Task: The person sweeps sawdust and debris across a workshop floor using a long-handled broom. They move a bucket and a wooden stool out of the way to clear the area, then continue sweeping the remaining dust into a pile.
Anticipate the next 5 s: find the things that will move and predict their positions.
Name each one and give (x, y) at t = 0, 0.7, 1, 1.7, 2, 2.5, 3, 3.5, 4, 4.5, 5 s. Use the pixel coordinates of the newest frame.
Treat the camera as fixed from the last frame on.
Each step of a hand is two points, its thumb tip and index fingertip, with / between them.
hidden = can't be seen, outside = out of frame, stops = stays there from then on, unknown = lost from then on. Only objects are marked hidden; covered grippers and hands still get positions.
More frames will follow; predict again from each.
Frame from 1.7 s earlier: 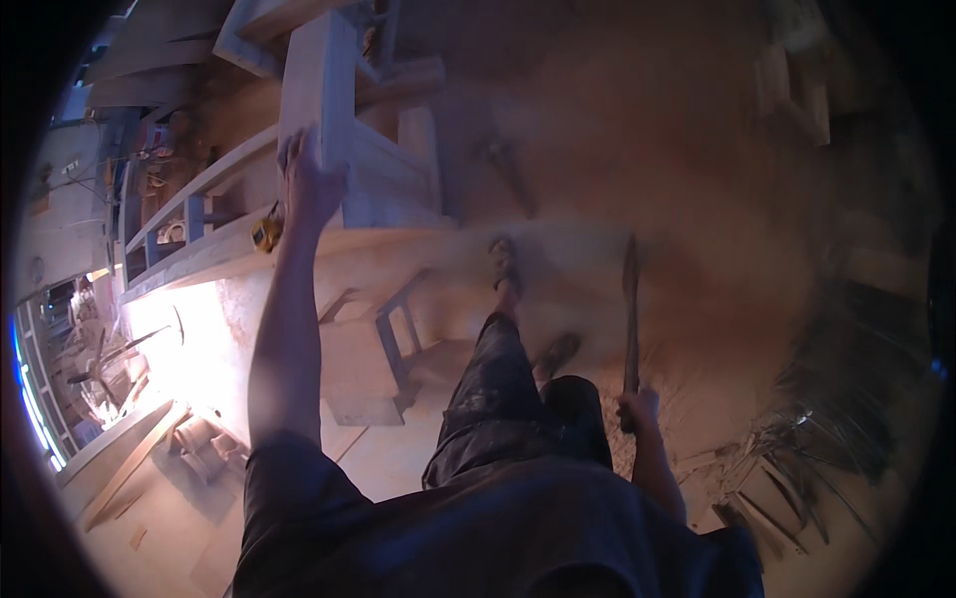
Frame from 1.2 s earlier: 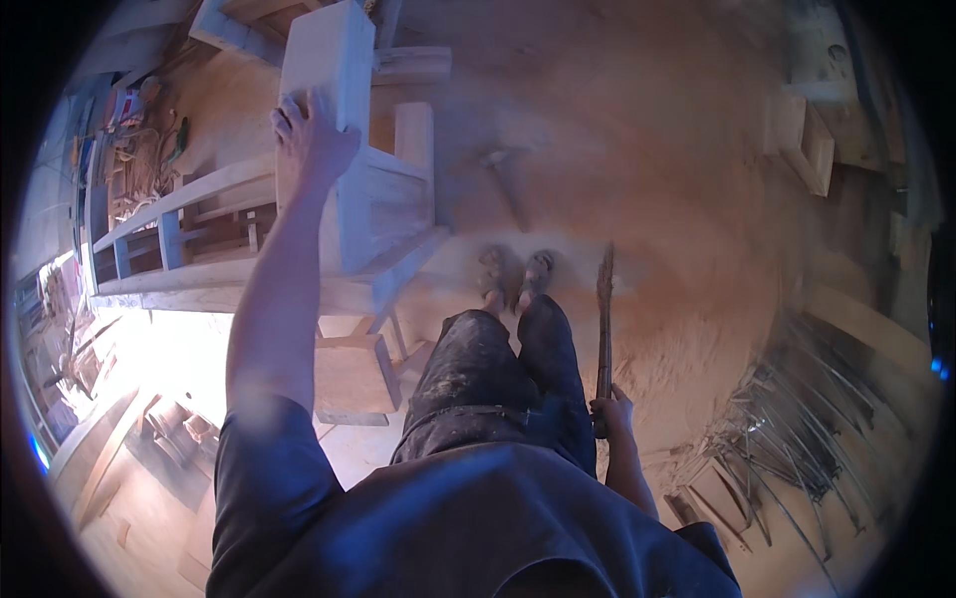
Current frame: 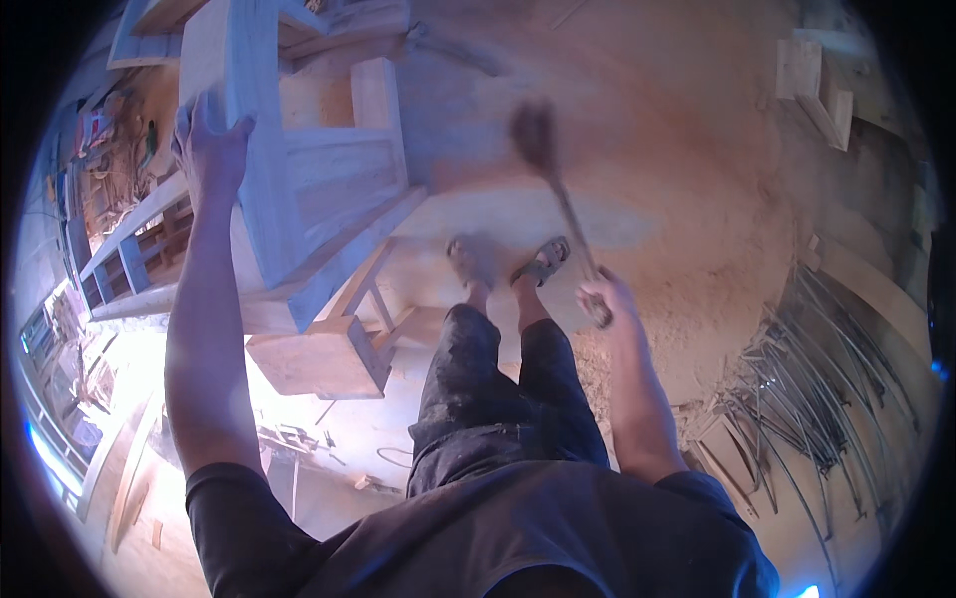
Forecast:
twig broom with a long bundled handle: (563, 206) (563, 230) (675, 264) (696, 179) (575, 61) (685, 92) (697, 101) (711, 116) (727, 108) (766, 169) (748, 169)
left hand: (246, 118)/(200, 92) (242, 118)/(198, 95) (242, 123)/(200, 100) (251, 138)/(210, 110) (244, 158)/(200, 126) (226, 193)/(180, 172) (500, 151)/(464, 103) (530, 102)/(496, 64) (585, 126)/(551, 83) (614, 118)/(583, 71) (645, 113)/(616, 61)
right hand: (585, 286)/(585, 269) (585, 324)/(588, 297) (655, 311)/(657, 305) (681, 209)/(679, 213) (585, 108)/(580, 110) (710, 132)/(699, 133) (696, 144)/(688, 140) (715, 156)/(709, 162) (728, 146)/(714, 138) (779, 208)/(770, 197) (752, 207)/(736, 197)

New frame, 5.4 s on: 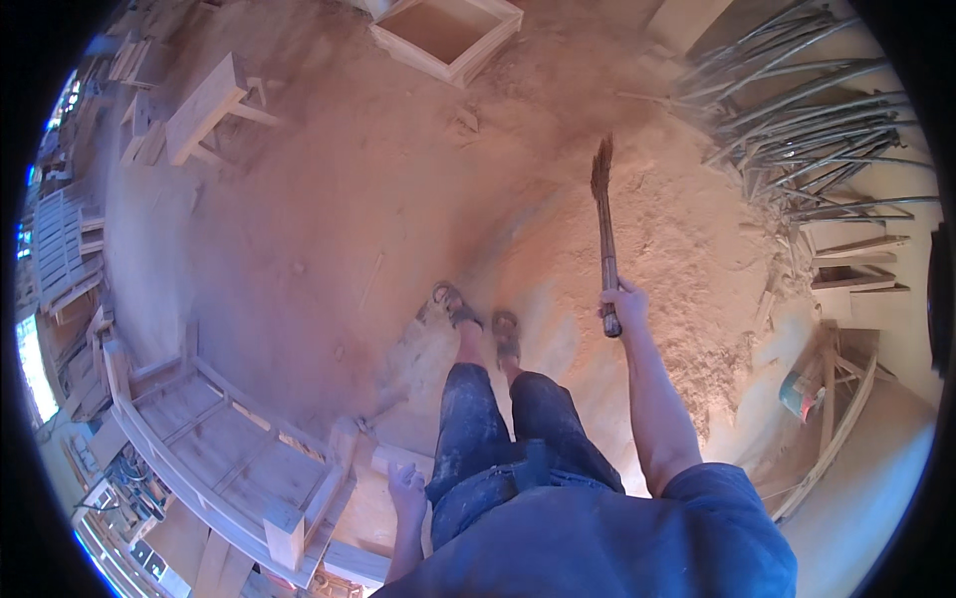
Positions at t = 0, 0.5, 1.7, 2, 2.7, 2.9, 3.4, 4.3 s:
twig broom with a long bundled handle: (606, 235) (605, 146) (552, 114) (587, 51) (566, 58) (539, 43) (580, 66) (547, 64)
left hand: (418, 477)/(393, 459) (351, 391)/(330, 372) (345, 208)/(341, 196) (306, 214)/(304, 198) (349, 238)/(345, 230) (347, 225)/(342, 219) (374, 213)/(370, 204) (380, 215)/(374, 205)
right hand: (603, 298)/(604, 285) (616, 195)/(619, 192) (587, 186)/(589, 155) (584, 100)/(603, 87) (576, 122)/(584, 91) (549, 76)/(555, 59) (610, 137)/(608, 100) (566, 111)/(562, 94)

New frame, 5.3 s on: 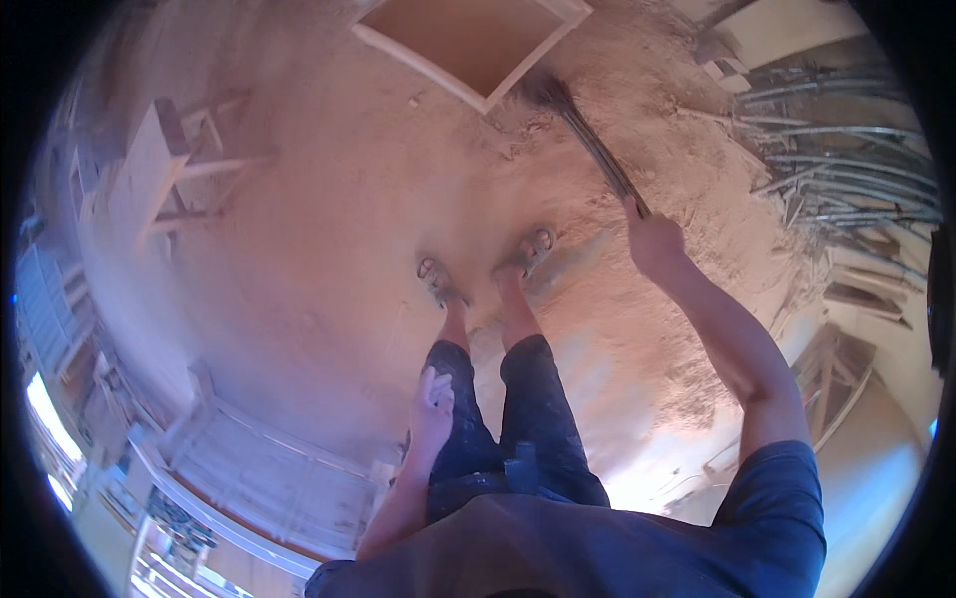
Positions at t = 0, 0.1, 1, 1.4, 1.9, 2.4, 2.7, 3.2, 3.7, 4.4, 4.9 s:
twig broom with a long bundled handle: (595, 145) (593, 153) (589, 191) (568, 262) (392, 297) (380, 278) (376, 269) (372, 267) (373, 262) (415, 248) (530, 286)
bunch of wood scraps: (505, 142) (505, 142) (505, 142) (505, 142) (505, 142) (505, 142) (505, 142) (523, 164) (460, 122) (579, 256) (617, 280)
left hand: (446, 392)/(430, 370) (433, 400)/(416, 377) (434, 414)/(422, 394) (478, 393)/(465, 371) (444, 324)/(440, 325) (426, 290)/(428, 292) (423, 285)/(420, 286) (415, 279)/(414, 280) (417, 278)/(415, 280) (472, 308)/(434, 289) (502, 374)/(503, 327)
right hand: (642, 237)/(637, 195) (658, 258)/(650, 210) (640, 287)/(636, 232) (631, 387)/(631, 323) (496, 244)/(503, 242) (496, 197)/(497, 175) (481, 183)/(457, 168) (497, 179)/(491, 166) (436, 134)/(446, 122) (544, 259)/(561, 247) (588, 277)/(606, 265)

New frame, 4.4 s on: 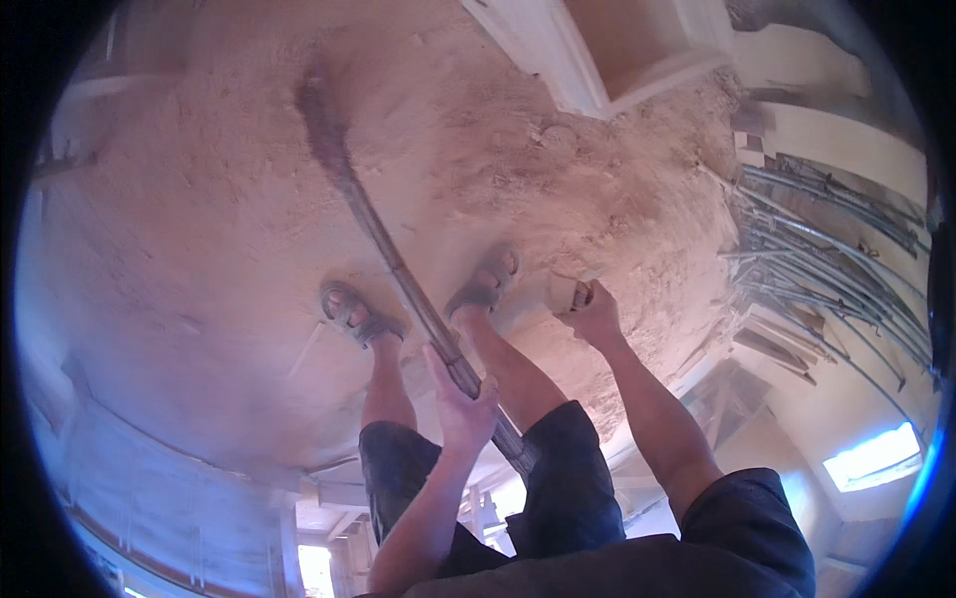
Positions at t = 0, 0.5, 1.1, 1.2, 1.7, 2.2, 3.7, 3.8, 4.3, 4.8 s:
twig broom with a long bundled handle: (394, 266) (567, 364) (370, 442) (332, 497) (240, 509) (255, 506) (237, 490) (247, 500) (377, 445) (421, 389)
bunch of wood scraps: (568, 295) (625, 341) (665, 350) (647, 383) (586, 517) (586, 566) (482, 575) (471, 570) (423, 534) (419, 520)
left hand: (481, 381)/(420, 341) (524, 475)/(520, 411) (423, 534)/(400, 505) (392, 556)/(385, 544) (273, 525)/(277, 525) (299, 555)/(296, 545) (234, 559)/(225, 545) (245, 560)/(238, 552) (322, 546)/(314, 535) (284, 411)/(308, 378)
right hand: (557, 309)/(579, 297) (606, 344)/(623, 331) (653, 354)/(649, 327) (636, 381)/(631, 361) (587, 508)/(589, 487) (590, 566)/(600, 539) (464, 565)/(472, 549) (456, 559)/(463, 543) (422, 538)/(421, 505) (412, 518)/(410, 486)

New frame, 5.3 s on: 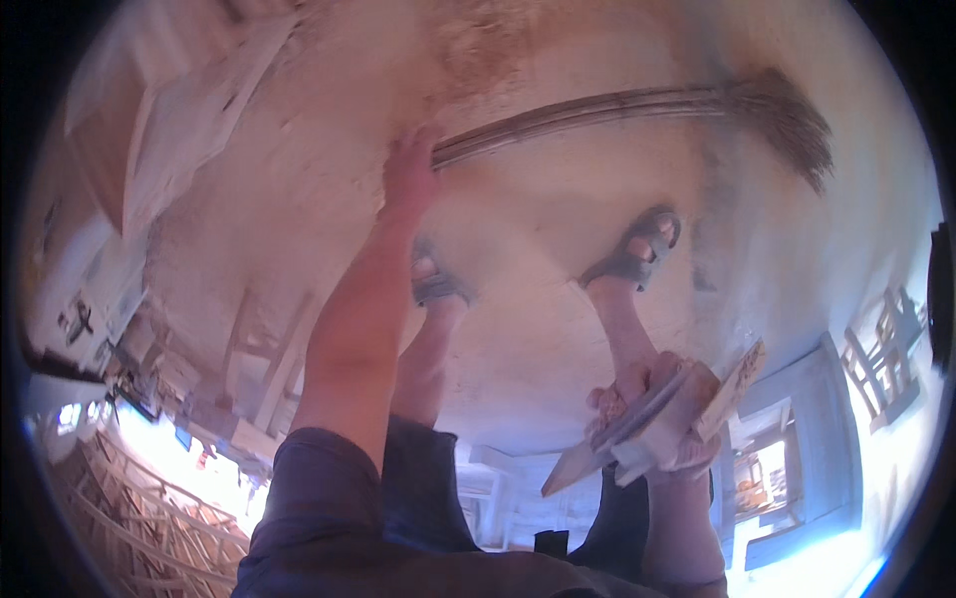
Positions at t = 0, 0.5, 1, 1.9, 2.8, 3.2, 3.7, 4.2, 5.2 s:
twig broom with a long bundled handle: (627, 105) (643, 133) hidden hidden hidden hidden hidden hidden hidden
bunch of wood scraps: (657, 419) (747, 465) hidden hidden hidden hidden hidden hidden (915, 422)
left hand: (432, 165)/(435, 136) (391, 303)/(362, 274) unknown
right hand: (677, 455)/(660, 381) (733, 491)/(747, 429) unknown

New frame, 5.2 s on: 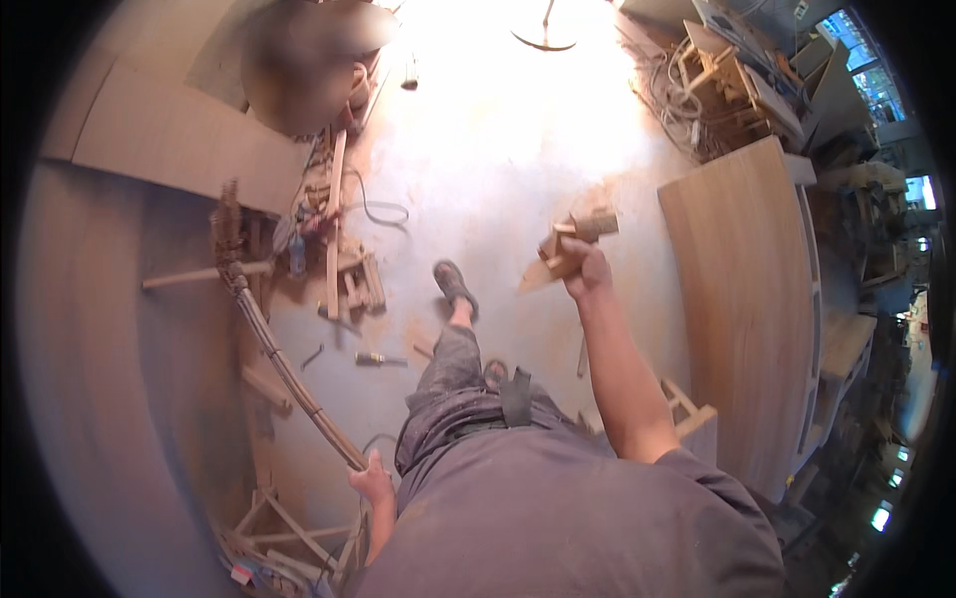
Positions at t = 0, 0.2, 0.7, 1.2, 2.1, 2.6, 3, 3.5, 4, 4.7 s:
twig broom with a long bundled handle: (276, 356) (293, 259) (326, 79) (322, 46) (327, 3) outside (437, 10) (559, 167) (431, 353) (433, 451)
bunch of wood scraps: (568, 247) (605, 218) (587, 85) outside hidden hidden hidden hidden hidden hidden
left hand: (373, 449)/(359, 452) (356, 377)/(343, 380) (346, 149)/(336, 152) (339, 100)/(324, 108) (331, 29)/(311, 43) (322, 22)/(313, 27) (349, 15)/(346, 18) (447, 98)/(441, 103) (515, 86)/(512, 82) (650, 371)/(656, 368)
right hand: (566, 242)/(566, 225) (601, 215)/(601, 204) (584, 83)/(582, 80) outside outside (505, 120)/(511, 128) (429, 78)/(445, 87) (482, 91)/(477, 91) (421, 303)/(412, 301) (433, 423)/(431, 418)

